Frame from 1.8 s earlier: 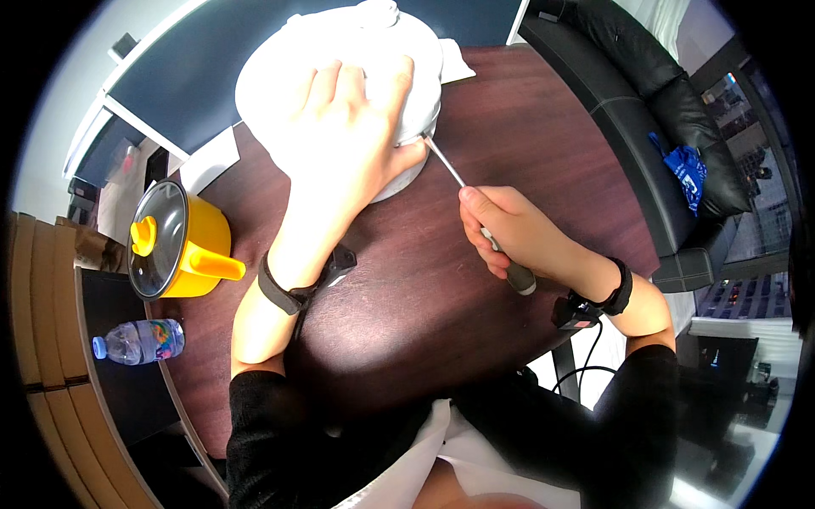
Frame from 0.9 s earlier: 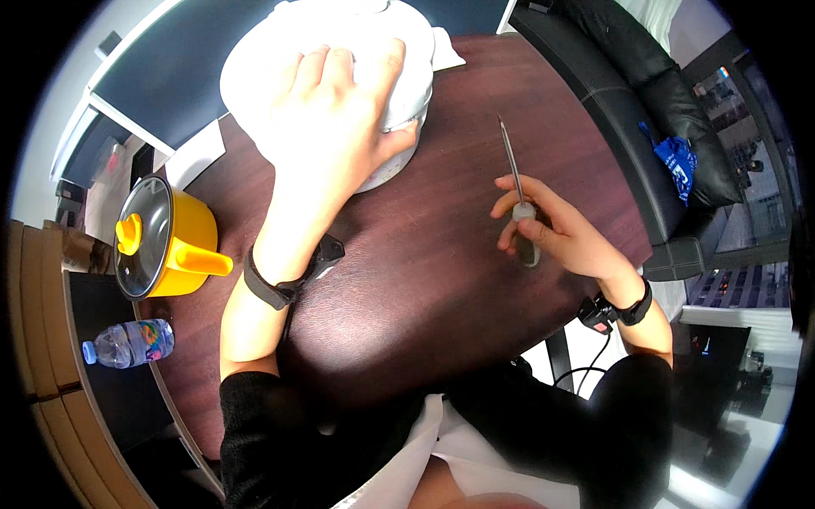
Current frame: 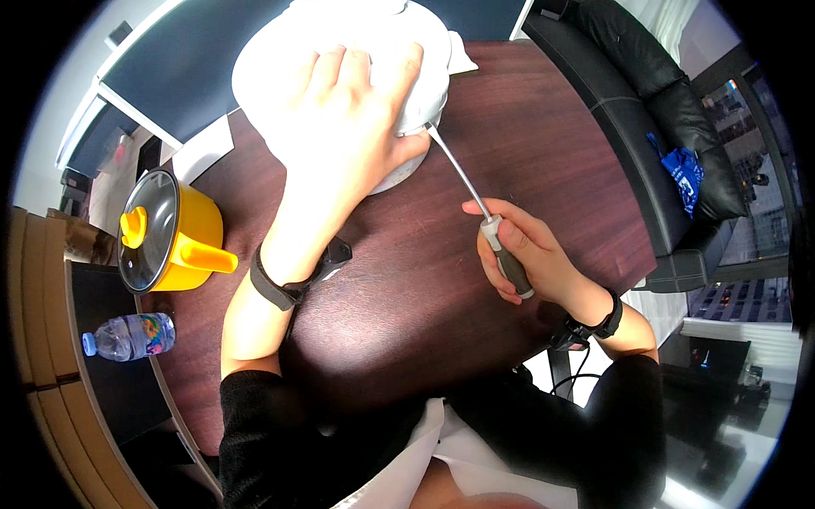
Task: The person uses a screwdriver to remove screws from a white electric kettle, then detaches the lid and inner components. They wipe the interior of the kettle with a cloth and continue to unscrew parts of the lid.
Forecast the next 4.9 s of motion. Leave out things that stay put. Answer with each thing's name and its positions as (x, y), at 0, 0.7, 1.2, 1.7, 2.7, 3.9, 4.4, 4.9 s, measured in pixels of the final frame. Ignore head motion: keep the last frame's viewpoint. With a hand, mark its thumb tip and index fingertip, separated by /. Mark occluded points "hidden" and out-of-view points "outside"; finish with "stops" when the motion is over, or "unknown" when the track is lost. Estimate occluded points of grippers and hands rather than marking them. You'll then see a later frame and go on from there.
gray-handled screwdriver: (486, 216) (489, 217) (488, 215) (492, 214) (488, 211) (440, 232) (452, 225) (486, 186)
left hand: (401, 127)/(418, 46) (401, 125)/(421, 43) (308, 68)/(316, 51) (316, 69)/(327, 49) (403, 126)/(363, 48) (346, 80)/(325, 62) (334, 78)/(321, 62) (337, 78)/(321, 62)
right hand: (504, 223)/(462, 209) (504, 225)/(465, 212) (501, 221)/(463, 212) (502, 223)/(469, 212) (496, 221)/(466, 210) (440, 257)/(422, 240) (446, 246)/(445, 218) (493, 207)/(491, 173)

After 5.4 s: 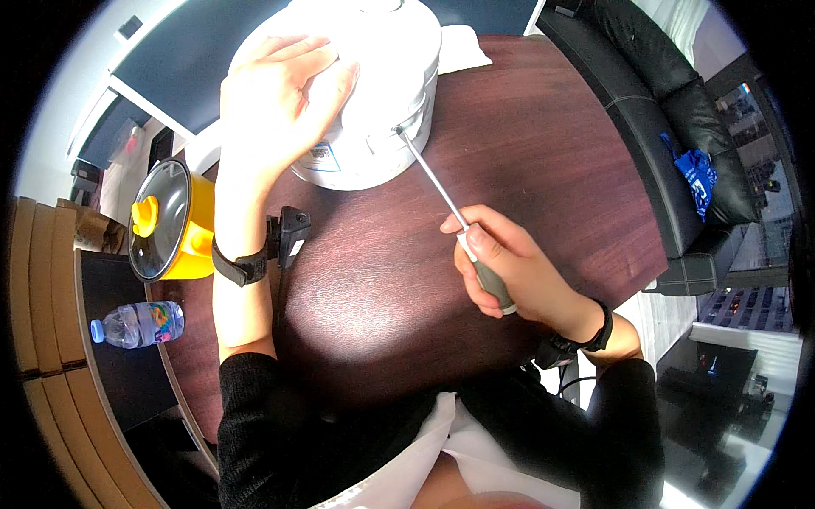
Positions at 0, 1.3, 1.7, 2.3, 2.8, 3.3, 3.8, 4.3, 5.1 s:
gray-handled screwdriver: (462, 223) (450, 221) (487, 187) (437, 237) (423, 238) (432, 224) (487, 186) (477, 203) (452, 213)
right hand: (469, 232)/(442, 235) (450, 238)/(430, 240) (483, 202)/(485, 184) (438, 248)/(418, 258) (440, 243)/(405, 254) (427, 243)/(412, 247) (483, 207)/(493, 189) (477, 216)/(470, 225) (450, 231)/(439, 233)

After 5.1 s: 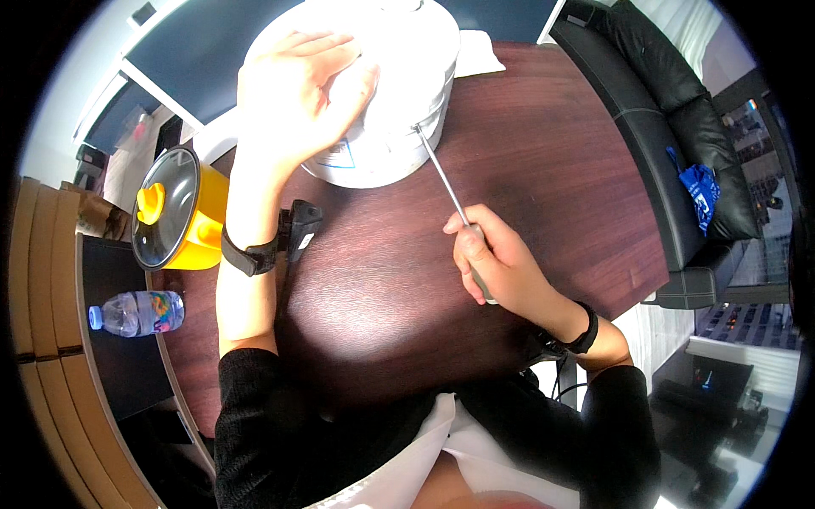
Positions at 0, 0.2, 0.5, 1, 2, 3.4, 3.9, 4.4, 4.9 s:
gray-handled screwdriver: (462, 216) (450, 220) (494, 186) (469, 231) (456, 219) (526, 203) (486, 205) (475, 212) (486, 200)
white electric kettle: (363, 84) (361, 86) (359, 86) (362, 85) (361, 85) (373, 103) (366, 98) (366, 97) (356, 98)
left hand: (365, 67)/(358, 45) (370, 72)/(354, 53) (359, 70)/(355, 45) (365, 67)/(358, 44) (363, 65)/(359, 41) (336, 58)/(342, 38) (361, 61)/(353, 48) (363, 64)/(356, 43) (370, 63)/(354, 45)
right hand: (460, 234)/(448, 236) (440, 242)/(438, 245) (491, 208)/(502, 193) (471, 236)/(449, 250) (452, 236)/(437, 236) (531, 252)/(517, 200) (501, 232)/(486, 214) (485, 239)/(470, 224) (490, 229)/(483, 210)

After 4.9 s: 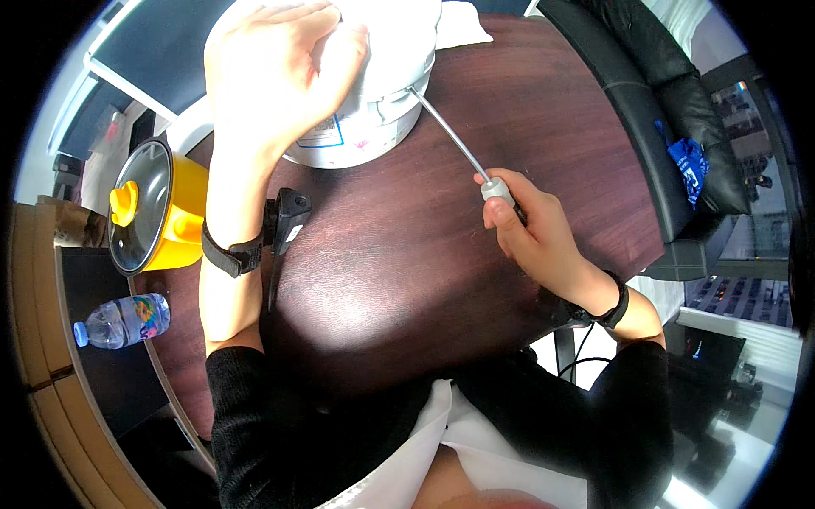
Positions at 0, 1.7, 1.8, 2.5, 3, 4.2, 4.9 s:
gray-handled screwdriver: (483, 173) (483, 166) (484, 166) (488, 164) (518, 137) (479, 182) (502, 165)
right hand: (489, 203)/(479, 183) (495, 193)/(480, 178) (495, 193)/(481, 177) (496, 192)/(487, 174) (528, 159)/(532, 123) (484, 205)/(465, 196) (508, 199)/(494, 184)

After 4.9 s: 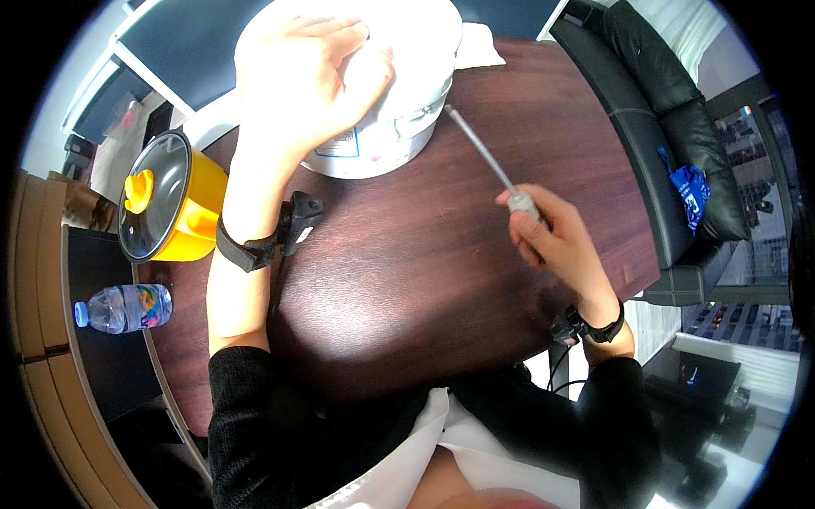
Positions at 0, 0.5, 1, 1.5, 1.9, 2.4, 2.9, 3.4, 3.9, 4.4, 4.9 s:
gray-handled screwdriver: (508, 186) (487, 200) (484, 202) (518, 166) (506, 190) (489, 197) (505, 180) (502, 192) (488, 195) (536, 165) (490, 199)
right hand: (512, 218)/(500, 203) (496, 221)/(471, 220) (491, 221)/(467, 220) (517, 190)/(522, 162) (513, 215)/(492, 211) (500, 215)/(474, 218) (505, 205)/(515, 179) (509, 217)/(485, 212) (491, 220)/(475, 216) (526, 193)/(528, 170) (497, 215)/(473, 222)

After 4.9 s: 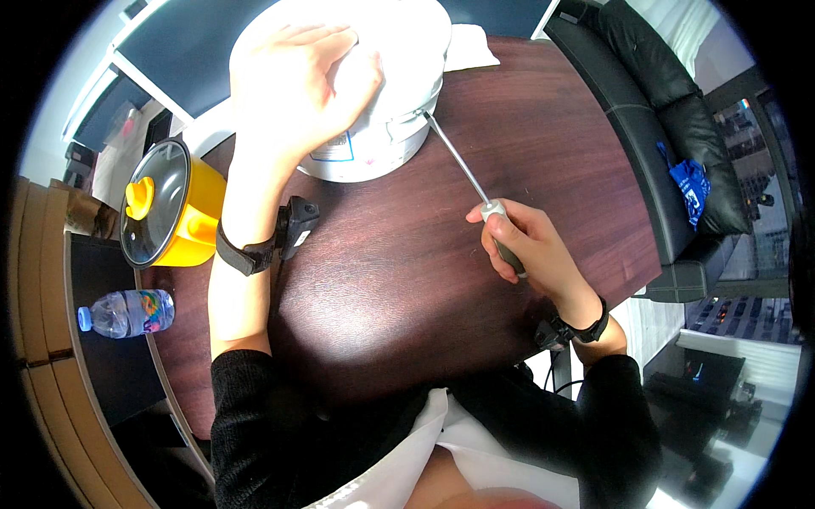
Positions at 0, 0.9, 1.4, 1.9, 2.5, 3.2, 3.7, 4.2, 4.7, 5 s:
gray-handled screwdriver: (484, 199) (563, 165) (432, 115) (414, 124) (413, 125) (419, 124) (422, 119) (427, 111) (519, 96) (522, 129)
right hand: (492, 214)/(468, 222) (522, 182)/(530, 177) (418, 126)/(434, 113) (418, 127)/(428, 112) (413, 130)/(428, 115) (410, 131)/(428, 107) (410, 128)/(430, 108) (412, 125)/(427, 110) (500, 117)/(507, 121) (512, 145)/(517, 151)

